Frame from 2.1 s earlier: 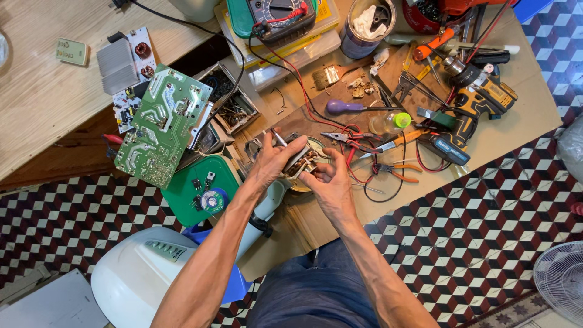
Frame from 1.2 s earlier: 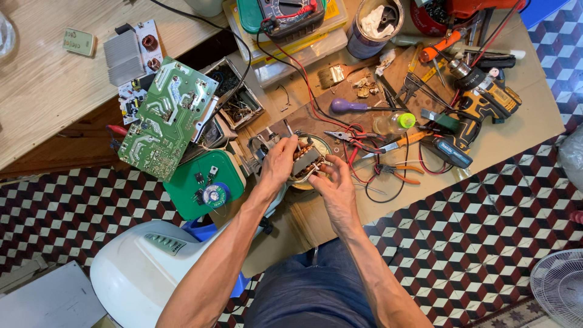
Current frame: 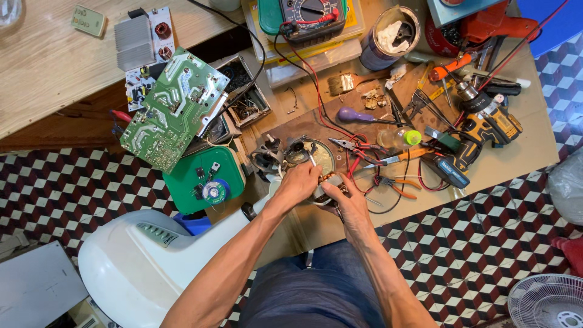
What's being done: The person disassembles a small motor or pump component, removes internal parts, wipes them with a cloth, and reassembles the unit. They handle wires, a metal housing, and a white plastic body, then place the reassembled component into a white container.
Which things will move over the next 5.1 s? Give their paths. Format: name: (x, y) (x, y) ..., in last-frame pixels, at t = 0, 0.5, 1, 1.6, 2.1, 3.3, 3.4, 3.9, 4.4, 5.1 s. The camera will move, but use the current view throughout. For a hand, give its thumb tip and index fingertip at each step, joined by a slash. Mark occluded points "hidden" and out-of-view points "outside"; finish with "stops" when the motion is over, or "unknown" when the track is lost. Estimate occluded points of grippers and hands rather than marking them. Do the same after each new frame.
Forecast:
fan motor with copper windings and shaft: (326, 187) (321, 175) (319, 168) (316, 164) (316, 166) (311, 171) (311, 169) (310, 168) (309, 167) (308, 162)
left hand: (319, 166)/(315, 173) (308, 159)/(304, 169) (304, 154)/(302, 167) (287, 146)/(298, 141) (290, 151)/(295, 140) (292, 158)/(294, 143) (292, 160)/(294, 144) (292, 160)/(295, 147) (294, 166)/(302, 149) (305, 178)/(301, 152)
right hand: (326, 186)/(330, 174) (315, 177)/(318, 169) (314, 169)/(316, 165) (313, 163)/(313, 166) (314, 165)/(314, 169) (320, 166)/(314, 177) (319, 166)/(313, 175) (312, 169)/(319, 161) (307, 169)/(319, 159) (306, 166)/(321, 155)

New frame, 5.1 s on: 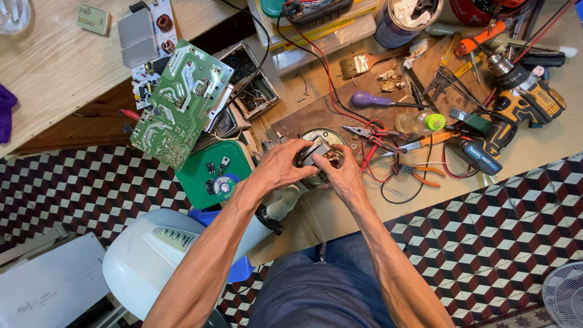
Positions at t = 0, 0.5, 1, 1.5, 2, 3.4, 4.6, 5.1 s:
left hand: (314, 171)/(310, 144) (311, 168)/(311, 142) (302, 172)/(309, 139) (303, 170)/(309, 137) (309, 166)/(310, 139) (305, 159)/(307, 137) (330, 151)/(317, 132) (326, 147)/(316, 132)
right hand: (315, 158)/(332, 145) (313, 159)/(331, 144) (313, 156)/(329, 141) (312, 153)/(329, 141) (313, 154)/(328, 143) (340, 182)/(333, 186) (336, 178)/(332, 186) (337, 177)/(329, 189)

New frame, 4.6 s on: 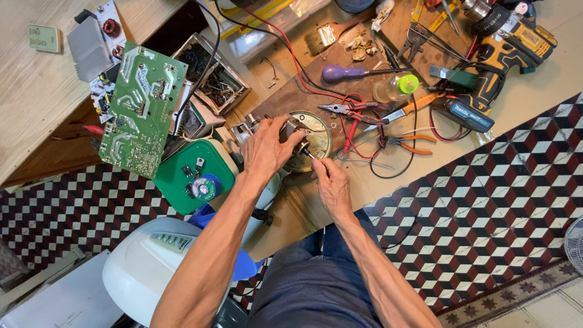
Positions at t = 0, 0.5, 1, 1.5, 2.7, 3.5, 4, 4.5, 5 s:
fan motor with copper windings and shaft: (288, 137) (288, 137) (289, 136) (287, 133) (288, 133) (298, 137) (301, 135) (296, 136) (296, 136)
left hand: (301, 135)/(286, 117) (295, 132)/(284, 118) (291, 129)/(283, 116) (288, 125)/(283, 116) (288, 129)/(281, 116) (301, 134)/(294, 122) (302, 141)/(291, 130) (264, 157)/(251, 143) (234, 136)/(241, 140)
right hand: (315, 162)/(313, 170) (315, 160)/(310, 174) (312, 156)/(307, 171) (303, 158)/(310, 168) (304, 152)/(303, 167) (356, 153)/(330, 162) (364, 158)/(333, 162) (353, 156)/(347, 166) (363, 150)/(357, 155)

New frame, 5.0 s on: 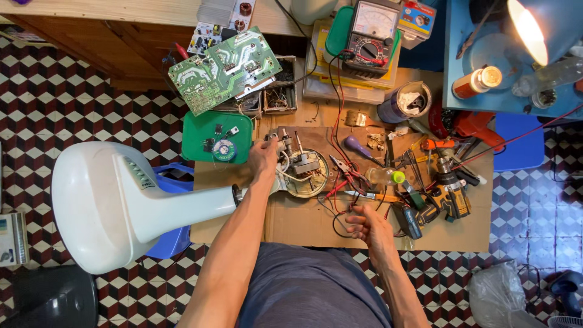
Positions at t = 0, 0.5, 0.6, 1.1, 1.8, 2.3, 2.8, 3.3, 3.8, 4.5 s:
gray metal motor end housing with gearbox: (277, 142) (269, 159) (273, 161) (283, 180) (302, 195) (304, 202) (306, 199) (307, 199) (315, 196) (324, 195)
white plastic fan stand: (129, 204) (129, 204) (129, 204) (129, 204) (129, 204) (129, 204) (129, 204) (142, 199) (139, 196) (144, 195)
left hand: (276, 139)/(272, 146) (282, 167)/(278, 166) (285, 175)/(281, 172) (281, 204)/(282, 196) (292, 196)/(288, 190) (295, 184)/(293, 187) (289, 183)/(295, 186) (288, 183)/(292, 186) (283, 178)/(288, 182) (310, 149)/(299, 148)
right hand: (369, 207)/(356, 210) (324, 159)/(317, 171) (306, 139)/(301, 159) (285, 169)/(288, 160) (303, 224)/(295, 203) (304, 224)/(312, 212) (296, 203)/(308, 198) (301, 204)/(303, 202) (305, 201)/(316, 201) (312, 198)/(332, 199)

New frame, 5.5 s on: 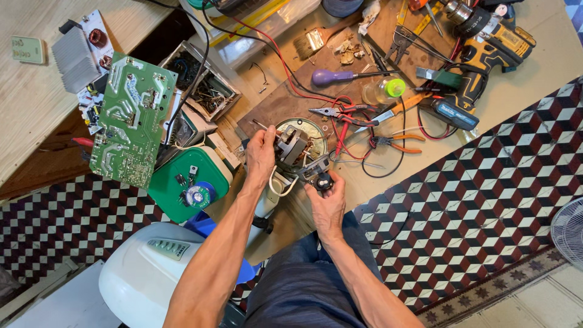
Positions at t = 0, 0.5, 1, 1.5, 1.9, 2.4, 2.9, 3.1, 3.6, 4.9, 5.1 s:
fan motor with copper windings and shaft: (291, 148) (289, 154) (278, 160) (282, 162) (278, 165) (277, 164) (274, 163) (272, 162) (274, 164) (256, 159) (263, 161)
gray metal motor end housing with gearbox: (318, 174) (320, 179) (307, 188) (316, 185) (313, 184) (314, 182) (314, 180) (311, 179) (303, 179) (270, 186) (270, 186)
white plastic fan stand: (173, 272) (185, 281) (195, 285) (191, 285) (184, 282) (182, 282) (181, 282) (181, 279) (174, 273) (185, 273) (186, 272)
left hand: (272, 128)/(278, 138) (268, 131)/(276, 141) (256, 135)/(265, 148) (251, 142)/(266, 149) (249, 144)/(265, 151) (246, 145)/(263, 150) (242, 143)/(260, 147) (239, 141)/(258, 146) (244, 141)/(263, 148) (241, 125)/(256, 136) (256, 128)/(272, 142)
right hand: (308, 185)/(326, 174) (311, 190)/(328, 174) (296, 204)/(320, 185) (308, 203)/(323, 185) (307, 204)/(318, 184) (312, 202)/(322, 180) (318, 199)/(327, 171) (313, 199)/(320, 172) (308, 188)/(307, 174) (304, 207)/(302, 181) (310, 188)/(317, 147)

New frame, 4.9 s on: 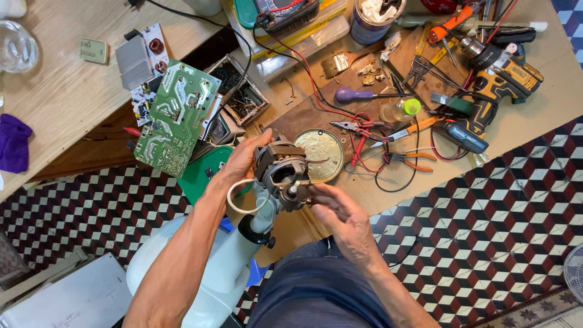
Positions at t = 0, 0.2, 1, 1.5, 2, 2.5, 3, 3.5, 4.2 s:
fan motor with copper windings and shaft: (278, 161) (284, 163) (317, 168) (315, 165) (316, 157) (318, 154) (315, 152) stops
gray metal motor end housing with gearbox: (289, 185) (287, 187) (315, 178) (308, 169) (309, 154) (308, 152) (306, 150) stops
left hand: (267, 129)/(279, 142) (281, 133)/(293, 148) (317, 147)/(321, 156) (312, 148)/(318, 143) (321, 174)/(304, 139) (320, 165)/(300, 139) stops
right hand: (319, 207)/(319, 184) (326, 190)/(335, 155) (317, 198)/(332, 158) (310, 184)/(325, 154) (323, 177)/(332, 151) (340, 151)/(334, 142) (334, 137)/(331, 132) (331, 149)/(327, 142) (336, 142)/(335, 139)

